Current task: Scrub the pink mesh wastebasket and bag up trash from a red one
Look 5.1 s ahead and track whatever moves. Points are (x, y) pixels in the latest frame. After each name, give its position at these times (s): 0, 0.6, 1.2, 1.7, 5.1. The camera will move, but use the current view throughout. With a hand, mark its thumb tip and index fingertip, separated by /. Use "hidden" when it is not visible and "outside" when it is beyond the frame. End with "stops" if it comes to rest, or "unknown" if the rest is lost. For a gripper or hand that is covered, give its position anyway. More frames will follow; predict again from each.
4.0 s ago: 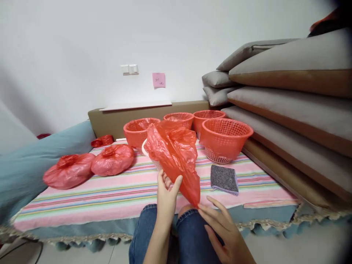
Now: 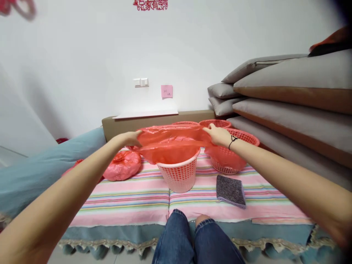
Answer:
red plastic trash bag: (173, 144) (172, 140) (177, 142) (178, 147) (200, 201)
pink mesh wastebasket: (179, 169) (179, 169) (179, 169) (179, 169) (189, 193)
left hand: (140, 142)/(142, 129) (157, 157)/(167, 141) (165, 153)/(164, 150) unknown
right hand: (212, 136)/(203, 129) (196, 145)/(191, 142) (190, 155)/(191, 147) (189, 163)/(186, 160) unknown

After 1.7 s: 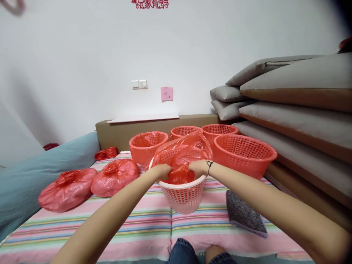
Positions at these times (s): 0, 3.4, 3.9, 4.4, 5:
red plastic trash bag: (181, 158) (218, 245) (220, 244) (206, 222) (198, 192)
pink mesh wastebasket: (183, 189) (197, 222) (199, 219) (193, 212) (196, 207)

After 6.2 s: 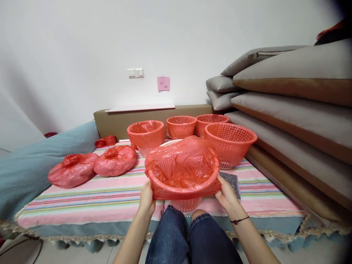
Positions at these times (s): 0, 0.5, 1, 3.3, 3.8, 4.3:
left hand: (158, 177)/(159, 177) (150, 162)/(149, 157) (143, 157)/(143, 152) (160, 168)/(162, 166) (170, 177)/(176, 175) unknown
right hand: (214, 171)/(211, 171) (214, 150)/(217, 149) (214, 149)/(218, 146) unknown

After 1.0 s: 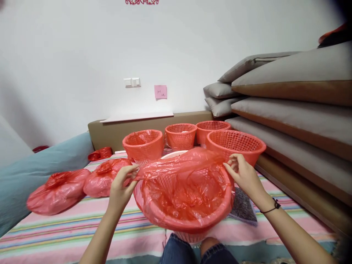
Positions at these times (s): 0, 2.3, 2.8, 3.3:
red plastic trash bag: (186, 189) (189, 197) (189, 191) (189, 193)
left hand: (139, 177)/(139, 171) (160, 187)/(163, 184) (172, 196)/(179, 193) unknown

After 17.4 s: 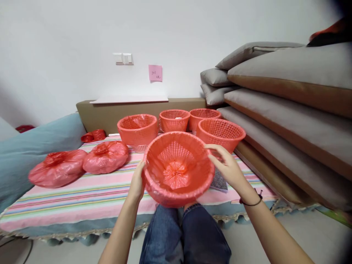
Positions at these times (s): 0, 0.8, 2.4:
red plastic trash bag: (178, 170) (172, 165) (179, 157)
pink mesh wastebasket: (178, 172) (172, 167) (180, 159)
left hand: (147, 162)/(152, 156) (146, 182)/(150, 181) (169, 178)/(169, 178)
right hand: (208, 156)/(203, 149) (207, 172)/(208, 165) (191, 168)/(189, 167)

